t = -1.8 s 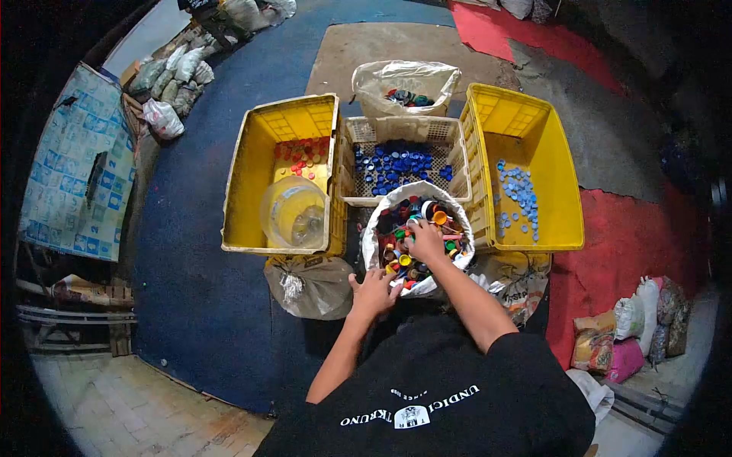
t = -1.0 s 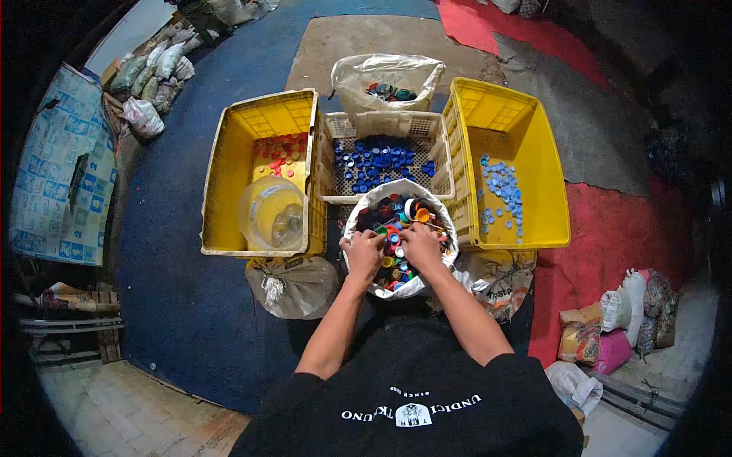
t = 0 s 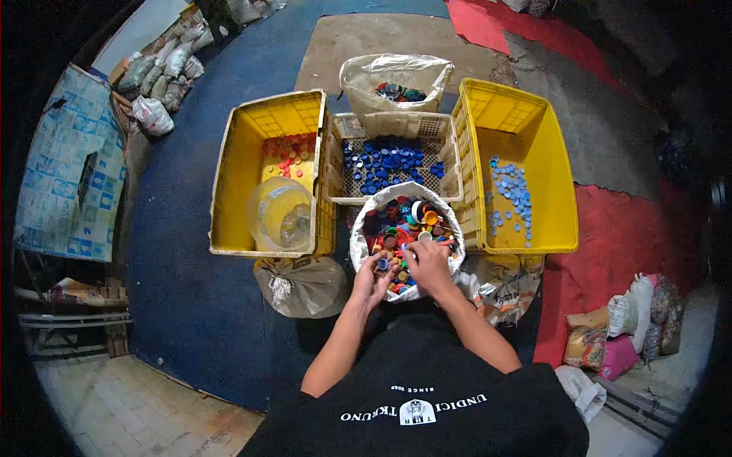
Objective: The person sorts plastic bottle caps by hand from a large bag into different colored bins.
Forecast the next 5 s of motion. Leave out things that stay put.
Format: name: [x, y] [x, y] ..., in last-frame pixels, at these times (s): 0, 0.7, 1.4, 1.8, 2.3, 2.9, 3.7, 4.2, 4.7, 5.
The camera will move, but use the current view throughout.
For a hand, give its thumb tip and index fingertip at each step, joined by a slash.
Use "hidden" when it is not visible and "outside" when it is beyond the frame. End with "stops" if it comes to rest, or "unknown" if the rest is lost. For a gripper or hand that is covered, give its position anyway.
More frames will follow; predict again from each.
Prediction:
light blue bottle caps: [382, 265] [349, 273] [377, 258] [396, 268] [356, 276] [409, 269] hidden hidden hidden hidden
left hand: [378, 254]/[386, 252] [339, 260]/[351, 258] [366, 244]/[381, 241] [386, 249]/[403, 249] [338, 264]/[360, 258] [397, 252]/[413, 256] [393, 254]/[402, 253] [343, 269]/[352, 262] [361, 259]/[368, 254] [373, 260]/[379, 256]
right hand: [406, 254]/[410, 249] [408, 213]/[408, 210] [421, 238]/[420, 230] [403, 268]/[404, 261] [373, 251]/[375, 242] [415, 276]/[415, 257] [448, 253]/[453, 241] [375, 227]/[373, 220] [381, 225]/[378, 224] [407, 236]/[411, 225]

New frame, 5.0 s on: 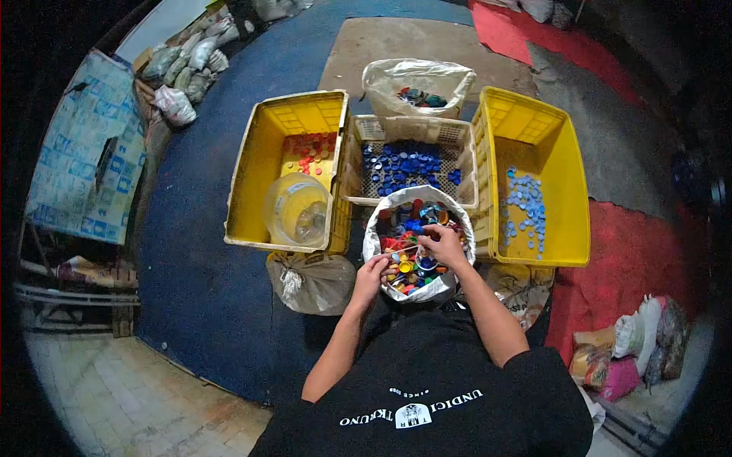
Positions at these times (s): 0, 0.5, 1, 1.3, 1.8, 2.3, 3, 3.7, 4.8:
dark blue bottle caps: hidden [430, 245] [407, 259] [402, 263] [409, 263] [409, 252] hidden hidden hidden
dark blue bottle caps: hidden hidden hidden hidden hidden hidden hidden [427, 222] [430, 262]
left hand: [385, 260]/[391, 256] [407, 233]/[424, 238] [394, 238]/[414, 237] [388, 242]/[406, 242] [395, 245]/[413, 244] [396, 237]/[412, 235] [379, 255]/[386, 251] [392, 243]/[392, 235] [404, 257]/[414, 254]
right hand: [420, 238]/[424, 228] [440, 260]/[434, 246] [429, 255]/[420, 249] [428, 236]/[429, 226] [410, 234]/[409, 233] [435, 252]/[432, 246] [422, 244]/[422, 238] [424, 223]/[426, 215] [443, 251]/[430, 248]

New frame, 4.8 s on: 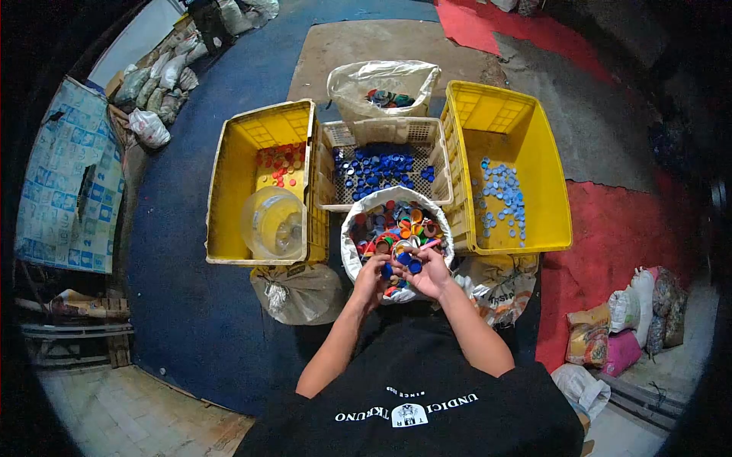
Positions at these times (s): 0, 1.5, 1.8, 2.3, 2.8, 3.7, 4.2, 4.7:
yellow bottle caps: hidden hidden hidden hidden hidden [397, 260] [371, 269] [271, 153]
left hand: [381, 260]/[390, 256] [382, 295]/[376, 295] [381, 293]/[376, 289] [374, 278]/[371, 266] [374, 261]/[373, 259] [381, 253]/[389, 255] [362, 257]/[375, 254] [282, 183]/[295, 181]
right hand: [419, 250]/[405, 249] [384, 273]/[373, 257] [394, 258]/[388, 245] [400, 235]/[398, 220] [385, 249]/[387, 242] [397, 271]/[403, 258] [375, 267]/[376, 251] [381, 234]/[382, 222]

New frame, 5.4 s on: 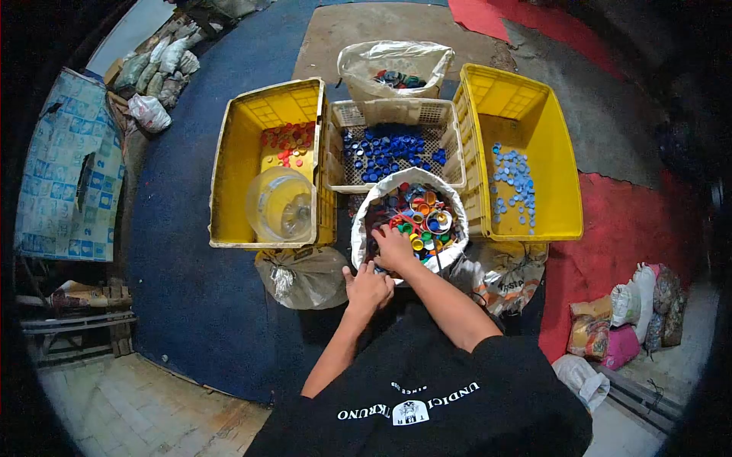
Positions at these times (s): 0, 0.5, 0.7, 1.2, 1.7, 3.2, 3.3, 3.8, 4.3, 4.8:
red bottle caps: hidden hidden [388, 231] [426, 240] [417, 245] hidden hidden hidden hidden hidden
left hand: [386, 278]/[380, 279] [383, 272]/[381, 272] [374, 241]/[372, 238] [377, 231]/[372, 227] [385, 236]/[386, 230] [368, 254]/[344, 235] [360, 257]/[343, 238] [360, 262]/[345, 246] [367, 244]/[359, 226] [371, 236]/[367, 233]
right hand: [379, 260]/[375, 232] [384, 240]/[380, 231] [392, 239]/[390, 229] [425, 233]/[423, 228] [418, 234]/[410, 230] [377, 257]/[376, 234] [372, 259]/[373, 232] [377, 244]/[376, 232] [372, 242]/[372, 232] [422, 225]/[413, 222]

